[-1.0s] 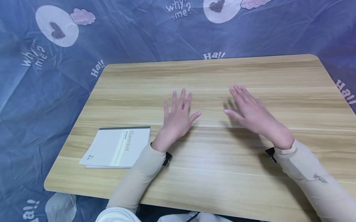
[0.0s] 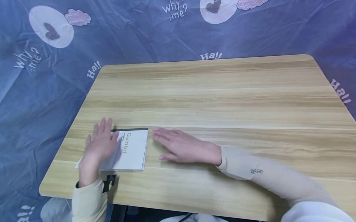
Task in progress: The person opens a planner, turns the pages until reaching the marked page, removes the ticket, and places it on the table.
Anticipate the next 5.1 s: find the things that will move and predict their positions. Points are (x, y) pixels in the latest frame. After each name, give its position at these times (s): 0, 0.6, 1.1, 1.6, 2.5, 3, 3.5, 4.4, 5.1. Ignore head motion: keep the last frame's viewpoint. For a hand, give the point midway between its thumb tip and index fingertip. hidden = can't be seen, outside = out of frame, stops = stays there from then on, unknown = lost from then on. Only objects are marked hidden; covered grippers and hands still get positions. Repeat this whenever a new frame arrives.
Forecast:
white Gambit notebook: (115, 149) (116, 150) (116, 149) (125, 147) (164, 133) (179, 127) (193, 120) (213, 107) (212, 105)
left hand: (115, 125) (107, 134) (105, 134) (111, 135) (139, 136) (155, 138) (173, 141) (199, 136) unknown
right hand: (157, 147) (150, 173) (150, 174) (160, 165) (195, 133) (207, 120) (216, 106) (222, 88) (223, 85)

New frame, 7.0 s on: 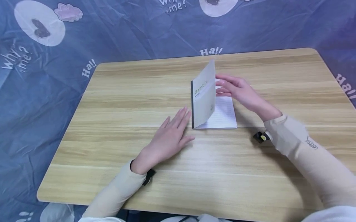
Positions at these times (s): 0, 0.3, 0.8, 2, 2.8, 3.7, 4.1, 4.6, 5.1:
white Gambit notebook: (210, 104) (205, 105) (195, 99) stops
left hand: (196, 124) (187, 108) (181, 113) unknown
right hand: (220, 78) (201, 96) (190, 113) (215, 82) (217, 78) (227, 85) (226, 86) (209, 80) (193, 98)

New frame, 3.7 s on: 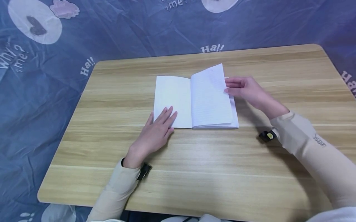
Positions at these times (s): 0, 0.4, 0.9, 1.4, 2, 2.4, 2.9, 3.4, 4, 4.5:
right hand: (229, 85) (228, 86) (210, 80) (193, 99) (189, 115) (190, 114) (201, 96) (209, 84) (213, 81) (224, 78)

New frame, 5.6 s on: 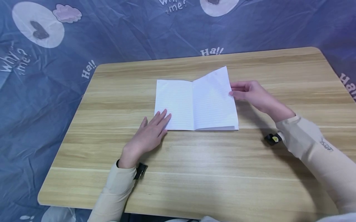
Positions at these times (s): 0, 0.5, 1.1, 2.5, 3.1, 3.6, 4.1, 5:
right hand: (234, 89) (229, 83) (206, 94) (191, 114) (201, 94) (207, 82) (210, 80) (227, 77)

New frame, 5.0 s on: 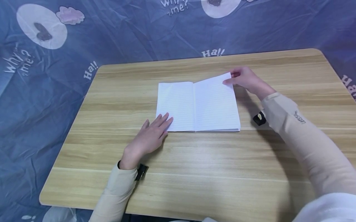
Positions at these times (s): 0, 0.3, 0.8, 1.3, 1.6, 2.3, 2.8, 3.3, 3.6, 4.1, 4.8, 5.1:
right hand: (229, 78) (232, 81) (235, 88) (226, 83) (210, 95) (193, 111) (193, 115) (199, 99) (210, 92) (211, 82) (223, 79) (226, 79)

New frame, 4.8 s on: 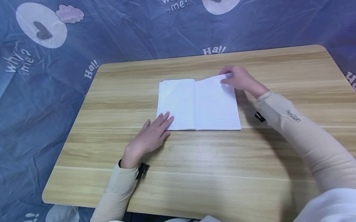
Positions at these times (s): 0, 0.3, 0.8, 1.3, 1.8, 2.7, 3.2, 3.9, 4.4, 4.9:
right hand: (224, 77) (228, 77) (233, 81) (232, 90) (227, 86) (196, 107) (195, 112) (207, 92) (211, 81) (215, 79)

